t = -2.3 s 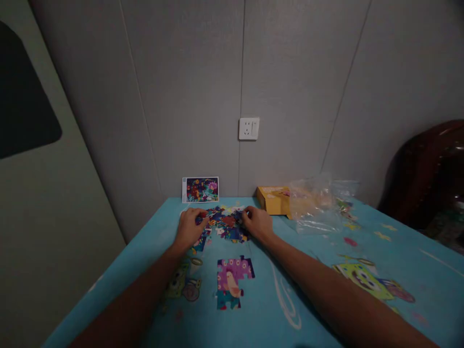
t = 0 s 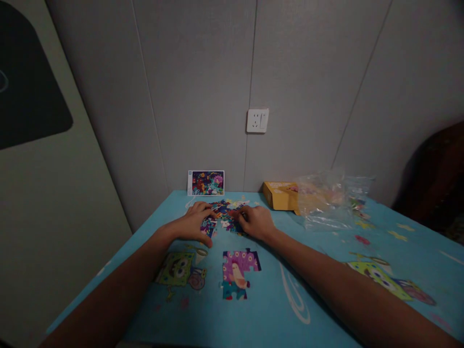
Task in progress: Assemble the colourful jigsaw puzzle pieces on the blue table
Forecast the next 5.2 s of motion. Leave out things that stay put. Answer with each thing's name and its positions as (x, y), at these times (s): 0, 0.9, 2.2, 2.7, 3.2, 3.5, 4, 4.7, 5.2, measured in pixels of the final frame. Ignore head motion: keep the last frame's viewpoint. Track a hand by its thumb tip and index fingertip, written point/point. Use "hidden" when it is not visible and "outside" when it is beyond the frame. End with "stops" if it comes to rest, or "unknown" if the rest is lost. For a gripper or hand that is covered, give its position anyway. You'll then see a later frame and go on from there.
dark blue jigsaw piece: hidden hidden hidden hidden hidden hidden hidden (249, 210) (228, 214)
left hand: (211, 248)/(217, 218) (213, 234)/(215, 211) (217, 224)/(213, 209) (220, 232)/(222, 217) (206, 252)/(210, 224) (212, 241)/(212, 222) (216, 215)/(210, 201) (216, 219)/(209, 211) (225, 230)/(227, 201)
right hand: (238, 215)/(239, 215) (241, 214)/(241, 214) (241, 215)/(242, 214) (233, 230)/(231, 224) (233, 227)/(232, 223) (234, 223)/(232, 222) (264, 208)/(258, 203) (253, 210)/(250, 208) (234, 212)/(235, 209)

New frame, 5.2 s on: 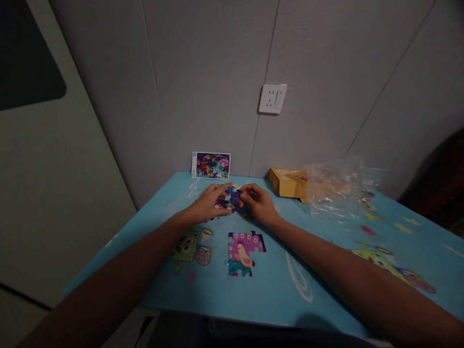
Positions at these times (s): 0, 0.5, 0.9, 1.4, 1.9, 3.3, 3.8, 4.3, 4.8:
dark blue jigsaw piece: (234, 196) (229, 195) (201, 183) hidden hidden hidden hidden hidden hidden
left hand: (230, 211)/(233, 183) (227, 206)/(227, 186) (206, 185)/(191, 182) (214, 192)/(210, 180) (226, 203)/(225, 199) (219, 189)/(215, 192) (223, 205)/(219, 196) (226, 220)/(226, 201) (226, 218)/(223, 207)
right hand: (241, 195)/(241, 192) (239, 203)/(238, 192) (240, 204)/(242, 196) (240, 207)/(238, 201) (237, 210)/(236, 203) (237, 207)/(234, 193) (239, 200)/(237, 196) (235, 206)/(236, 202) (239, 208)/(234, 203)

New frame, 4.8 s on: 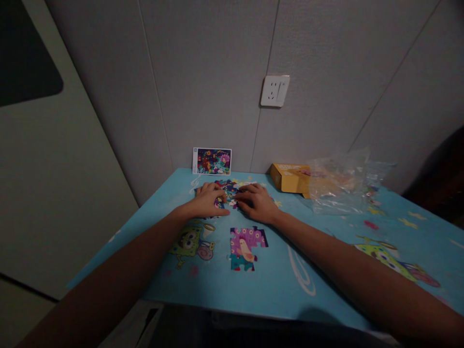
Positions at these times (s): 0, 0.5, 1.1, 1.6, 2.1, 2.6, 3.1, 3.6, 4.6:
left hand: (228, 214)/(225, 203) (219, 196)/(217, 192) (224, 203)/(225, 198) (219, 199)/(212, 191) (210, 194)/(207, 195) (215, 195)/(209, 192) (220, 204)/(215, 200) (223, 209)/(210, 200) (215, 202)/(214, 196)
right hand: (241, 204)/(235, 199) (242, 204)/(239, 202) (235, 211)/(229, 203) (235, 215)/(230, 210) stops

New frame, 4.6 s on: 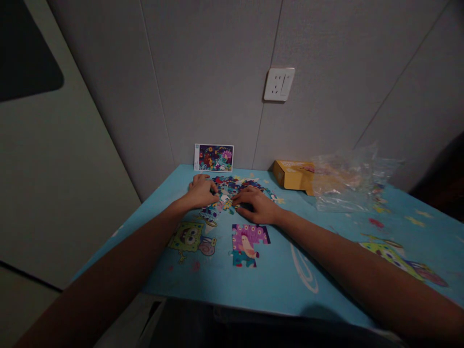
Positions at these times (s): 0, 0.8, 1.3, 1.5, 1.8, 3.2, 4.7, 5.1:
purple jigsaw piece: hidden hidden hidden hidden (203, 194) (203, 196) (236, 191) (238, 196)
teal jigsaw piece: hidden hidden (217, 186) (217, 181) (208, 175) hidden hidden hidden
left hand: (217, 199)/(216, 193) (217, 204)/(212, 195) (221, 184)/(218, 187) (212, 179)/(210, 182) (201, 176)/(202, 177) (203, 202)/(195, 196) (234, 197)/(232, 196) (232, 203)/(231, 197)
right hand: (239, 211)/(233, 208) (239, 211)/(233, 208) (238, 210)/(232, 208) (238, 211)/(232, 207) (238, 211)/(232, 208) (238, 210)/(232, 207) (240, 197)/(244, 203) (246, 190)/(247, 198)

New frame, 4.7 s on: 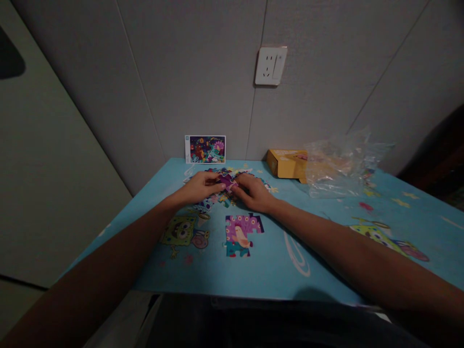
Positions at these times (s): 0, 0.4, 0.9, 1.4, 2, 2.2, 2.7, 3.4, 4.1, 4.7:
purple jigsaw piece: (228, 182) (230, 187) (231, 191) (235, 196) (235, 197) (233, 198) (265, 225) (253, 237) stops
left hand: (226, 189)/(224, 187) (224, 194)/(223, 189) (226, 202)/(228, 191) (231, 205)/(231, 200) (233, 205)/(230, 204) (232, 205)/(231, 205) (235, 272)/(258, 225) (237, 256)/(256, 217) stops
right hand: (232, 188)/(237, 194) (238, 181)/(240, 189) (238, 180)/(241, 188) (237, 180)/(240, 188) (237, 182)/(241, 192) (235, 183)/(241, 193) (259, 212)/(269, 216) (253, 229)/(264, 228) (251, 230)/(261, 229) (250, 229)/(259, 227)

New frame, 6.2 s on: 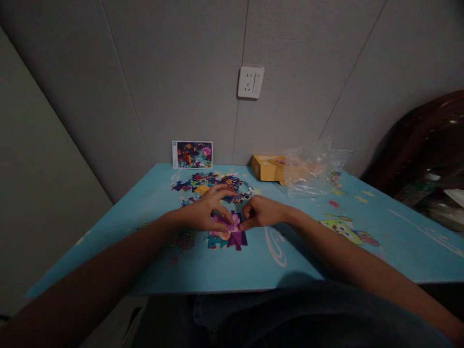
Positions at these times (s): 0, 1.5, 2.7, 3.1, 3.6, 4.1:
left hand: (229, 233)/(231, 226) (229, 231)/(227, 231) (229, 227)/(235, 213) (228, 229)/(236, 214) (228, 237)/(237, 213) (193, 179)/(193, 175)
right hand: (241, 230)/(254, 224) (241, 231)/(253, 226) (241, 231)/(253, 225) (240, 231)/(253, 226) (240, 232)/(253, 226) (242, 177)/(245, 184)

